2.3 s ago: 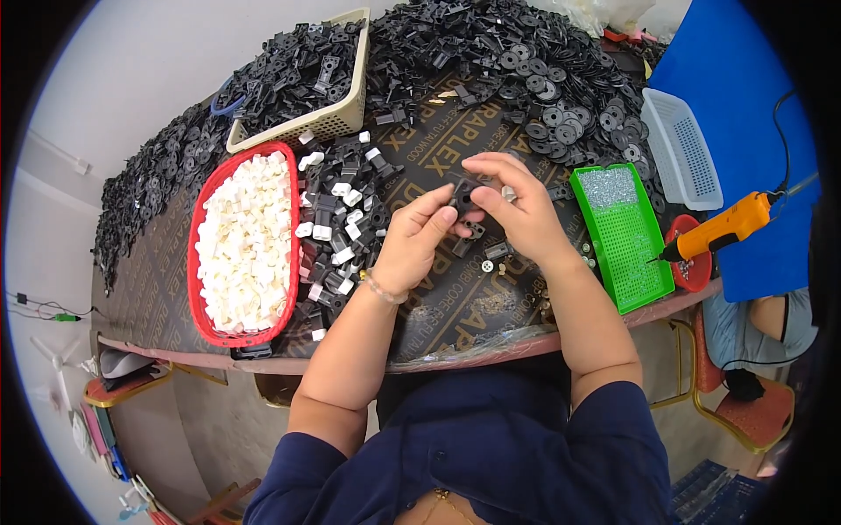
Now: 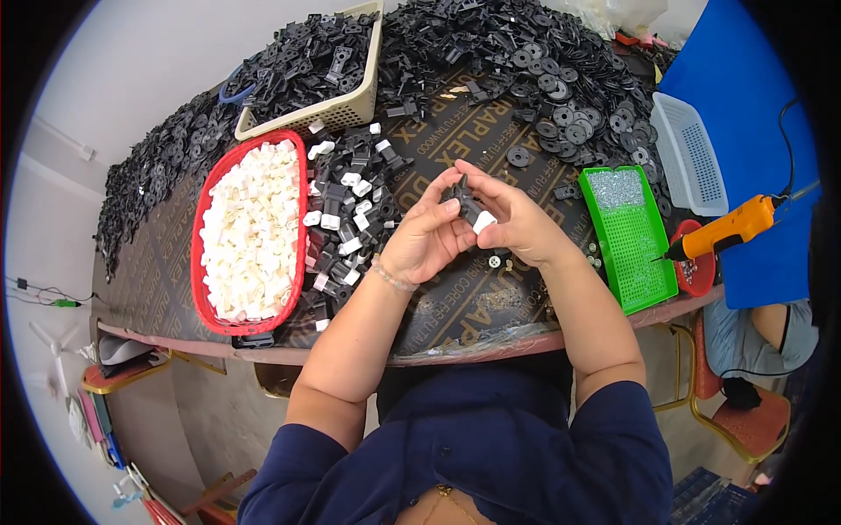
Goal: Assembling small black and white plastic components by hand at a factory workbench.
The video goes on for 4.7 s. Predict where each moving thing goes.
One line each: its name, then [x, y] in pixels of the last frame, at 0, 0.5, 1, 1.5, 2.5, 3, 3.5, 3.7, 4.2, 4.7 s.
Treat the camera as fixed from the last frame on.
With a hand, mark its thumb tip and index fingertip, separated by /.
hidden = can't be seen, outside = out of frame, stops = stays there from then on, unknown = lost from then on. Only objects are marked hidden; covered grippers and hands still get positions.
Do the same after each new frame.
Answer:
black plastic bracket assembly: [467, 203] [433, 188] hidden hidden hidden hidden hidden hidden hidden hidden
white plastic cap: [484, 222] [443, 212] hidden hidden hidden hidden hidden hidden hidden hidden
black plastic bracket: hidden hidden hidden hidden hidden [449, 174] [446, 187] [447, 168] [454, 178] [466, 191]
black plastic bracket: hidden hidden hidden hidden [476, 230] [465, 233] [459, 232] [474, 227] [487, 184] [475, 190]
left hand: [447, 197]/[461, 171] [429, 183]/[456, 182] [456, 188]/[475, 188] [456, 199]/[478, 189] [461, 202]/[457, 170] [454, 211]/[455, 192] [445, 212]/[447, 194] [444, 186]/[430, 159] [450, 191]/[442, 161] [454, 195]/[462, 179]
right hand: [471, 239]/[457, 175] [435, 233]/[423, 168] [305, 163]/[301, 117] [287, 208]/[286, 201] [494, 171]/[476, 155] [464, 252]/[481, 220] [471, 245]/[474, 219] [485, 230]/[479, 204] [496, 193]/[489, 162] [488, 201]/[479, 168]

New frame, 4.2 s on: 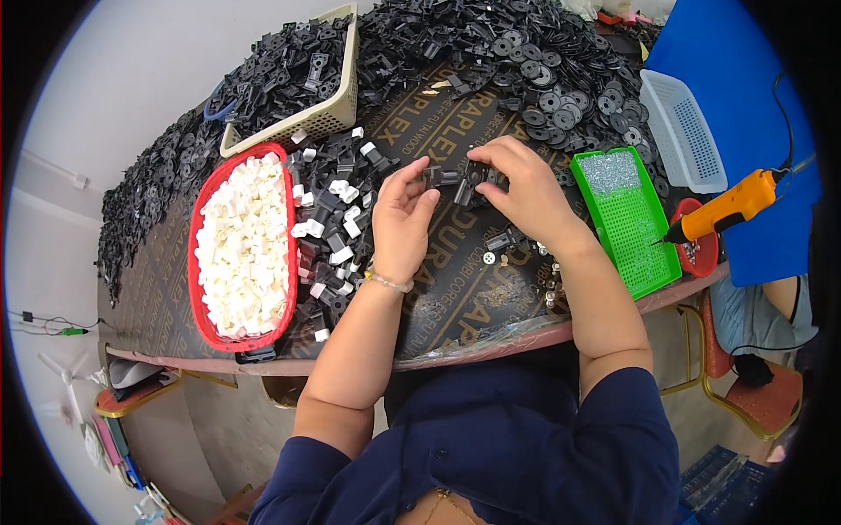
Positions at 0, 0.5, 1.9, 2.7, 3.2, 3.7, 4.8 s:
black plastic bracket: [440, 177] [453, 190] [466, 185] [418, 181] [414, 184] [432, 187] hidden
black plastic bracket: [473, 181] [461, 189] [463, 181] [414, 179] [411, 181] [431, 184] hidden
white plastic cap: hidden hidden hidden [455, 179] [450, 183] [452, 201] hidden
left hand: [437, 191]/[427, 161] [441, 195]/[449, 178] [462, 207]/[450, 184] [417, 180]/[405, 166] [416, 182]/[402, 170] [427, 189]/[428, 175] [416, 182]/[420, 169]
right hand: [485, 188]/[474, 157] [476, 198]/[463, 165] [295, 245]/[287, 232] [454, 179]/[452, 167] [453, 186]/[448, 175] [444, 215]/[441, 168] [517, 177]/[526, 154]

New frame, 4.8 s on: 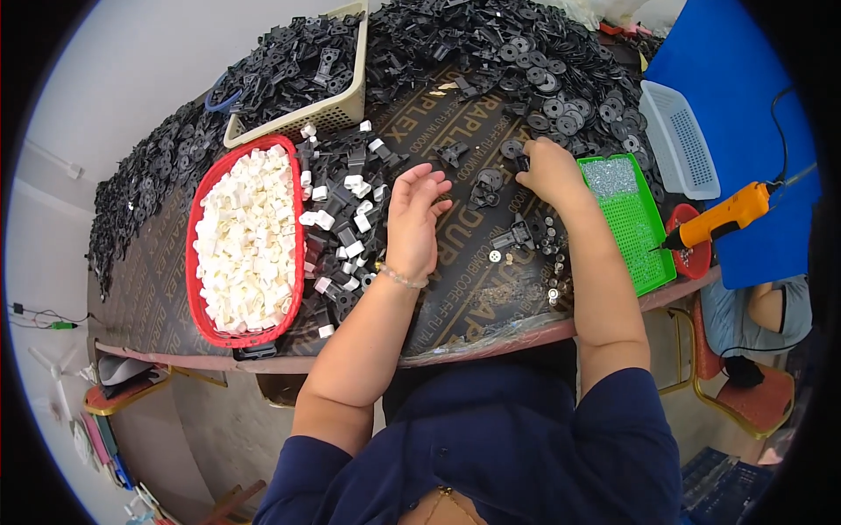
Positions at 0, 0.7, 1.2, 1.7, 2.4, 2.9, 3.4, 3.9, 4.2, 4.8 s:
black plastic bracket: [523, 161] [453, 190] [440, 182] [429, 172] [443, 174] [466, 187] hidden hidden hidden [426, 177]
black plastic bracket: [562, 183] [562, 183] [544, 181] [452, 175] [450, 173] [466, 185] hidden hidden hidden [422, 174]
white plastic cap: hidden hidden hidden hidden hidden hidden hidden hidden [346, 159] [459, 184]
left hand: [425, 179]/[428, 167] [458, 203]/[455, 170] [431, 181]/[434, 168] [421, 179]/[420, 157] [442, 185]/[449, 163] [463, 200]/[462, 187] [449, 204]/[451, 181] [444, 186]/[436, 163] [435, 174]/[425, 155] [440, 184]/[415, 154]
right hand: [520, 178]/[529, 157] [469, 201]/[461, 189] [545, 172]/[543, 163] [459, 206]/[463, 188] [462, 201]/[456, 159] [464, 178]/[462, 173] [288, 232]/[282, 223] [270, 217]/[270, 218] [349, 166]/[329, 152] [459, 186]/[456, 174]

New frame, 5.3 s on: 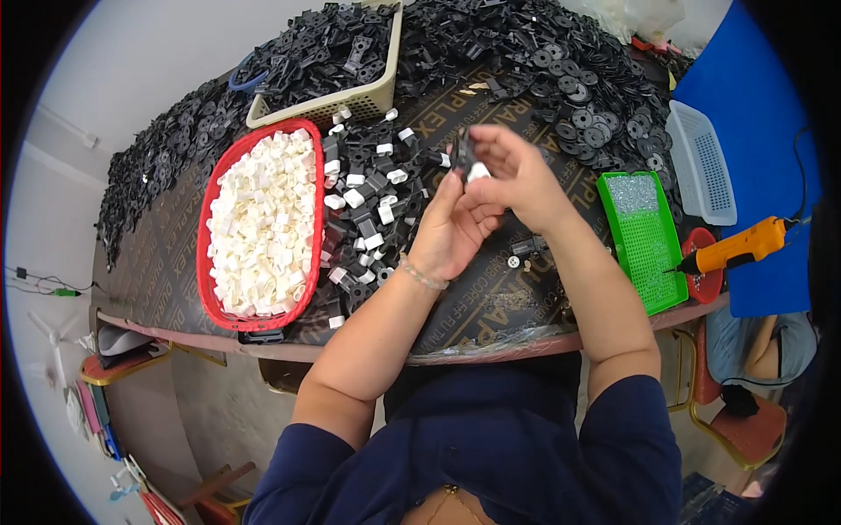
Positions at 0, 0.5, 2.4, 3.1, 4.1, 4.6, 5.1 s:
black plastic bracket: hidden hidden [474, 189] [469, 189] [469, 193] [486, 203] [498, 204]
left hand: [453, 175]/[471, 168] [431, 173]/[448, 162] [471, 187]/[478, 172] [463, 188]/[469, 164] [463, 194]/[473, 171] [482, 204]/[490, 182] [494, 205]/[503, 188]
right hand: [463, 184]/[463, 133] [374, 126]/[392, 120] [374, 53]/[367, 52] [536, 172]/[537, 142] [542, 117]/[540, 108] [342, 105]/[343, 109] [346, 77]/[348, 62]

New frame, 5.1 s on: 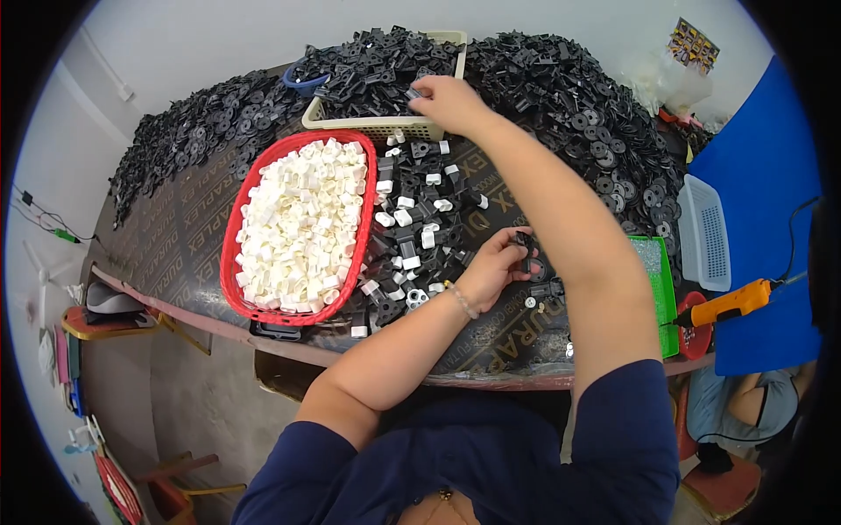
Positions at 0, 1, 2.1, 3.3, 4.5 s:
black plastic bracket: [524, 249] [505, 219] [531, 238] [504, 223] [523, 218]
black plastic bracket: [415, 94] [517, 223] [533, 234] [503, 221] [526, 219]
white plastic cap: hidden hidden hidden [369, 232] [521, 239]
left hand: [522, 250]/[531, 235] [501, 222]/[504, 201] [526, 250]/[536, 233] [513, 234]/[499, 207] [500, 217]/[512, 206]
right hand: [411, 104]/[414, 90] [527, 253]/[527, 232] [530, 256]/[538, 219] [379, 237]/[372, 221] [510, 250]/[520, 194]

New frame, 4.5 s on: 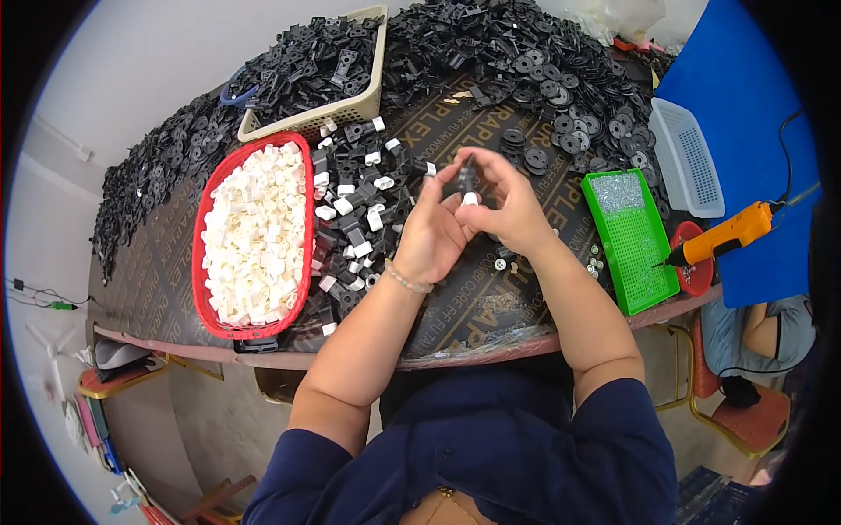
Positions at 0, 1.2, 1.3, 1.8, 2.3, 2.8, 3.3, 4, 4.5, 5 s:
black plastic bracket: hidden [557, 144] [519, 163] [461, 202] hidden hidden hidden [450, 189] [441, 186] [446, 174]
black plastic bracket: hidden hidden hidden hidden hidden hidden hidden [537, 188] [463, 194] [471, 190]
left hand: [441, 181]/[457, 167] [439, 184]/[469, 188] [450, 187]/[480, 193] [448, 188]/[463, 175] [474, 200]/[480, 185] [471, 199]/[488, 188] [478, 199]/[489, 188] [451, 187]/[451, 170] [443, 189]/[443, 179] [445, 182]/[443, 169]
right hand: [457, 214]/[460, 152] [556, 166]/[559, 150] [523, 180]/[521, 159] [538, 241]/[528, 218] [352, 190]/[342, 174] [285, 163]/[283, 159] [352, 80]/[351, 71] [532, 203]/[537, 191] [461, 199]/[450, 177] [455, 220]/[468, 164]

